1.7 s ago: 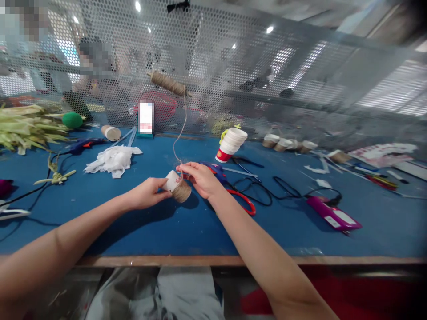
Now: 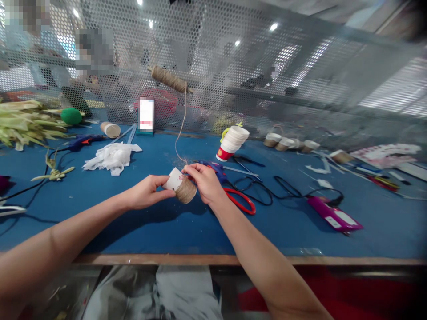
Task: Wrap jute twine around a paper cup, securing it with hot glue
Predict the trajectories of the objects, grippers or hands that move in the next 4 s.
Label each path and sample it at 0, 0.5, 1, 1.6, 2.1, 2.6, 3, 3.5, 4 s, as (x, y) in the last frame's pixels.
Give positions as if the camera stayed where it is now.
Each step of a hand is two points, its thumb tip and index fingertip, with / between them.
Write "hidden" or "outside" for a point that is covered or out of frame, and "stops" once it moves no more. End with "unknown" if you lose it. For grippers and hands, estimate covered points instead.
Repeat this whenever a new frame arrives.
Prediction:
paper cup partly wrapped in twine: (181, 186) (181, 184) (173, 173) (169, 174) (169, 174) (172, 173) (182, 199) (182, 193) (177, 183)
strand of jute twine: (177, 140) (177, 140) (174, 137) (171, 136) (171, 136) (171, 135) (165, 137) (170, 137) (170, 137)
left hand: (176, 193)/(176, 193) (176, 191)/(176, 188) (173, 189)/(175, 175) (171, 179)/(170, 172) (167, 177)/(170, 171) (170, 181)/(172, 176) (177, 204)/(177, 205) (178, 199)/(183, 197) (174, 189)/(177, 187)
right hand: (184, 166)/(185, 171) (184, 164)/(180, 174) (179, 173)/(174, 172) (170, 187)/(172, 167) (173, 186)/(172, 166) (171, 183)/(173, 166) (169, 179)/(167, 180) (189, 165)/(190, 171) unknown

